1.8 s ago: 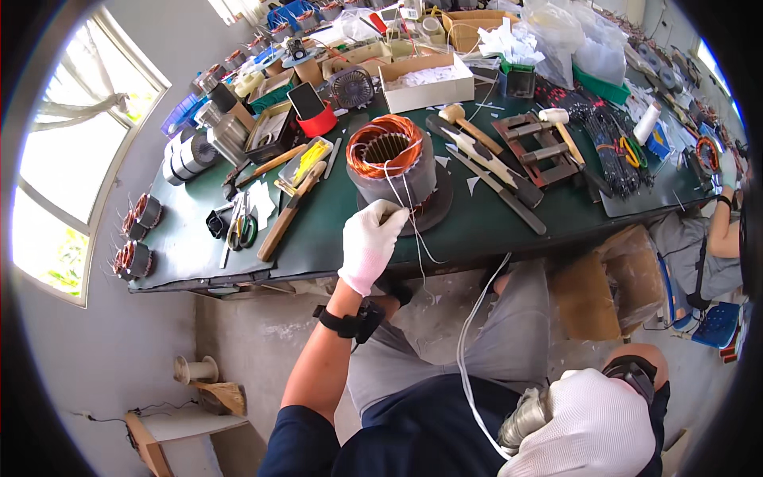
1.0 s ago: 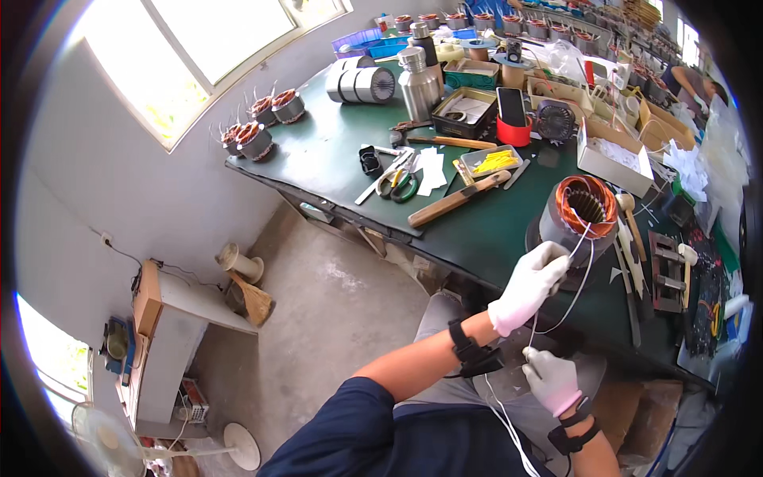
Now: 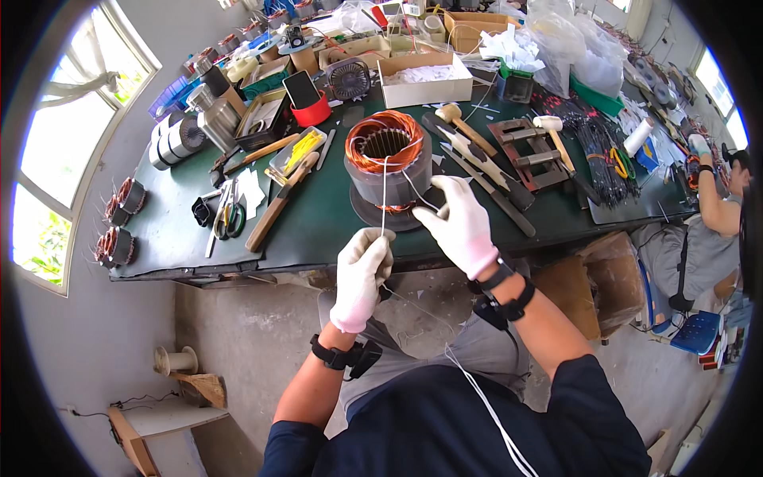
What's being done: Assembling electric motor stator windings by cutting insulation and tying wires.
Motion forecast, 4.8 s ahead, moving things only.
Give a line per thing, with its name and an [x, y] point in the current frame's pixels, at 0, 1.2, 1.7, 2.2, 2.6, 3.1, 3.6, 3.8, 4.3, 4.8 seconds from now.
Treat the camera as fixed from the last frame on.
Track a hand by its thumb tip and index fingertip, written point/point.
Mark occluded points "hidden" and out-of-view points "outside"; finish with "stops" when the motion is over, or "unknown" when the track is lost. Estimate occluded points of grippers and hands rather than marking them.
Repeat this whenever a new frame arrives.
white lacing cord: [384, 227] [398, 205] [403, 207] [408, 207] [408, 222] [416, 250] [447, 225] [441, 226] [422, 218] [423, 224]
left hand: [382, 238]/[391, 237] [389, 215]/[397, 218] [401, 227]/[407, 218] [404, 223]/[407, 223] [402, 232]/[416, 242] [424, 285]/[424, 293] [385, 155]/[388, 148] [393, 163]/[394, 161] [392, 171]/[391, 163] [406, 166]/[401, 159]
right hand: [419, 210]/[435, 186] [419, 230]/[409, 226] [411, 218]/[414, 215] [414, 237]/[416, 229] [416, 259]/[423, 255] [427, 282]/[424, 278] [506, 317]/[501, 310] [493, 307]/[490, 292] [391, 159]/[382, 159] [427, 162]/[418, 184]

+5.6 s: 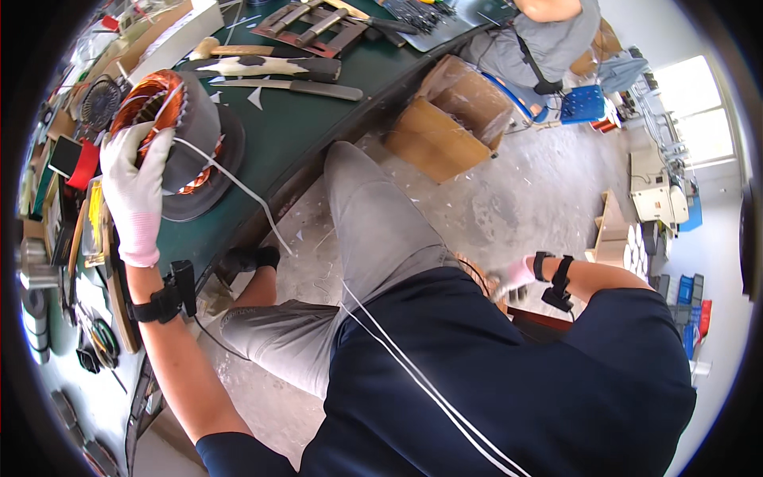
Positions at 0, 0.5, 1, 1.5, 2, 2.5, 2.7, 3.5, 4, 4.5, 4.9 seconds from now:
stator with copper windings: [169, 129] [173, 126] [179, 120] [171, 130] [234, 88] [166, 127] [160, 137] [150, 177] [159, 134] [169, 128] [167, 128]
white lacing cord: [244, 188] [239, 187] [251, 191] [258, 207] [306, 174] [254, 205] [261, 213] [217, 243] [240, 207] [270, 213] [257, 204]
left hand: [164, 133]/[154, 126] [161, 135]/[153, 125] [158, 134]/[150, 124] [158, 135]/[151, 127] [172, 122]/[163, 112] [141, 142]/[135, 130] [137, 156]/[130, 143] [123, 213]/[118, 197] [137, 145]/[130, 139] [170, 138]/[156, 137] [174, 149]/[159, 147]
right hand: [491, 300]/[492, 289] [533, 234]/[535, 230] [705, 179]/[707, 182] [717, 207]/[718, 210] unknown

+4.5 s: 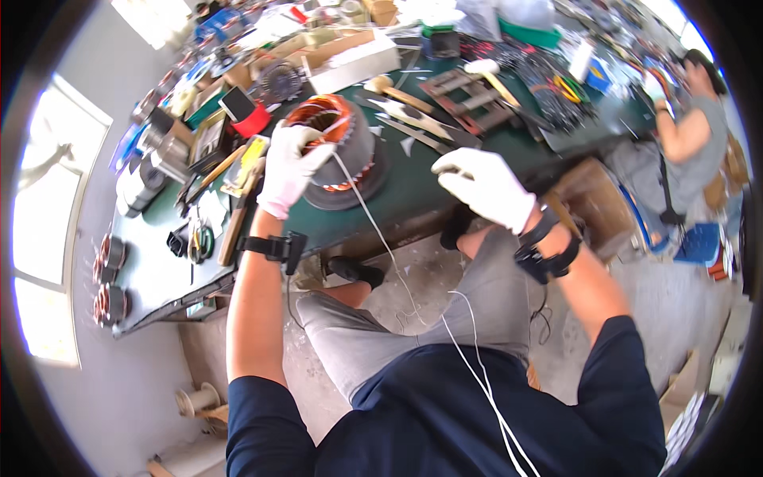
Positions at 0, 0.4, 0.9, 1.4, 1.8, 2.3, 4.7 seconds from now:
white lacing cord: [381, 236] [374, 225] [368, 210] [358, 203] [364, 212] [366, 191] [479, 204]
thin metal lacing needle: hidden hidden [367, 160] [350, 159] [351, 155] [352, 151] hidden
left hand: [330, 149]/[319, 143] [330, 158]/[319, 150] [333, 156]/[324, 146] [331, 152]/[331, 124] [330, 148]/[308, 94] [333, 153]/[321, 119] [334, 149]/[323, 121]
right hand: [443, 181]/[439, 172] [493, 312]/[466, 309] [389, 177]/[390, 175] [356, 168]/[368, 168] [322, 135]/[316, 120] [357, 167]/[360, 140] [607, 299]/[604, 299]

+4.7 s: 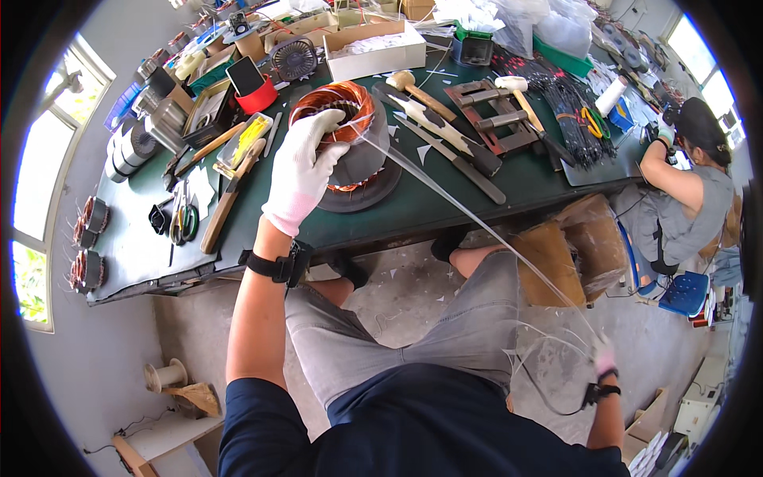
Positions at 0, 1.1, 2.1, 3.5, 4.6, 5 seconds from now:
stator with copper windings: [341, 131] [333, 145] [345, 142] [324, 151] stops
white lacing cord: [477, 221] [370, 205] [433, 201] [357, 208] [427, 243] [391, 238]
left hand: [344, 147]/[338, 114] [338, 163]/[337, 143] [345, 165]/[341, 145] [340, 170]/[342, 140] [339, 170]/[341, 146] [335, 173]/[335, 150]
right hand: [590, 336]/[587, 334] [381, 208]/[365, 225] [449, 215]/[440, 194] [382, 187]/[378, 185] [568, 309]/[567, 304] [449, 294]/[430, 289]

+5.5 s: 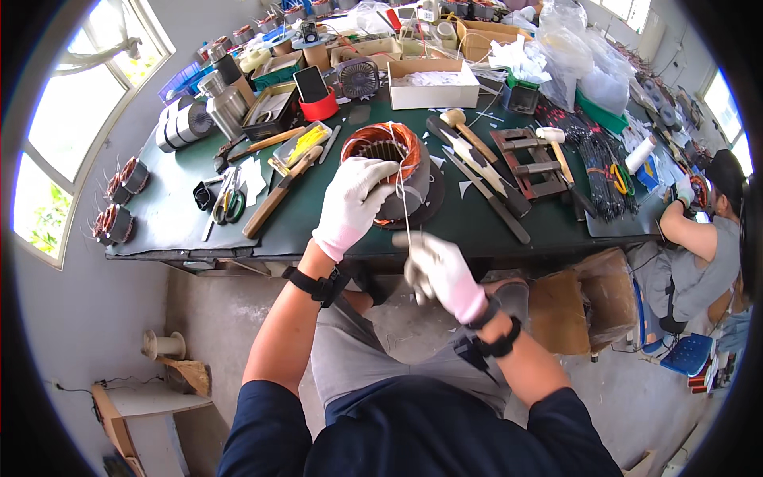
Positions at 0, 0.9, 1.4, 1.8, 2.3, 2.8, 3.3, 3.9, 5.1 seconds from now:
white lacing cord: [407, 221] [419, 202] [406, 203] [417, 192] [415, 195] [419, 232] [421, 240] [417, 228] [420, 223]
thin metal lacing needle: hidden hidden hidden hidden [412, 191] hidden hidden [429, 217] [432, 209]
left hand: [391, 189]/[396, 168] [392, 187]/[397, 168] [390, 191]/[389, 171] [401, 190]/[400, 169] [387, 191]/[388, 168] [385, 178]/[382, 144] [385, 187]/[385, 156] [394, 188]/[403, 167] [392, 186]/[399, 165]
right hand: [423, 256]/[408, 250] [427, 230]/[415, 229] [433, 167]/[417, 196] [409, 243]/[407, 230] [429, 209]/[424, 194] [430, 210]/[434, 189] [440, 197]/[441, 173] [443, 221]/[439, 217] [436, 213]/[432, 213]

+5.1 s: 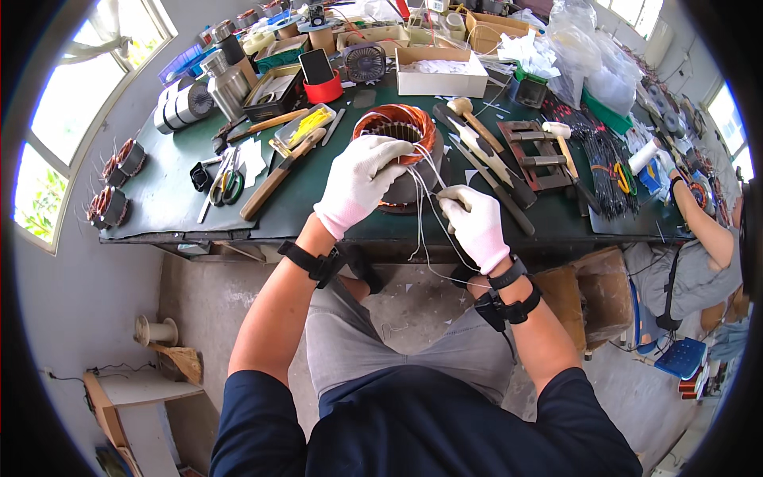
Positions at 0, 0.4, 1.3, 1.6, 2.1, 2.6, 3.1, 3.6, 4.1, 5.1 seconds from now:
white lacing cord: [427, 209] [443, 202] [448, 230] [427, 204] [492, 229] [431, 195] [428, 204] [439, 224] [426, 230] [423, 215]
thin metal lacing needle: [439, 196] [453, 189] hidden hidden hidden hidden hidden hidden [421, 184] [432, 172]
left hand: [401, 169]/[409, 149] [402, 170]/[411, 149] [402, 168]/[411, 147] [400, 170]/[407, 151] [398, 172]/[407, 157] [401, 173]/[406, 162] [406, 176]/[407, 160] [401, 171]/[400, 154] [403, 170]/[402, 151] [403, 173]/[406, 133]
right hand: [443, 199]/[439, 200] [455, 206]/[451, 179] [564, 319]/[564, 315] [436, 249]/[419, 238] [587, 352]/[589, 350] [440, 226]/[423, 226] [448, 164]/[434, 188] [475, 222]/[468, 201] [422, 198]/[418, 180] [444, 187]/[443, 170]

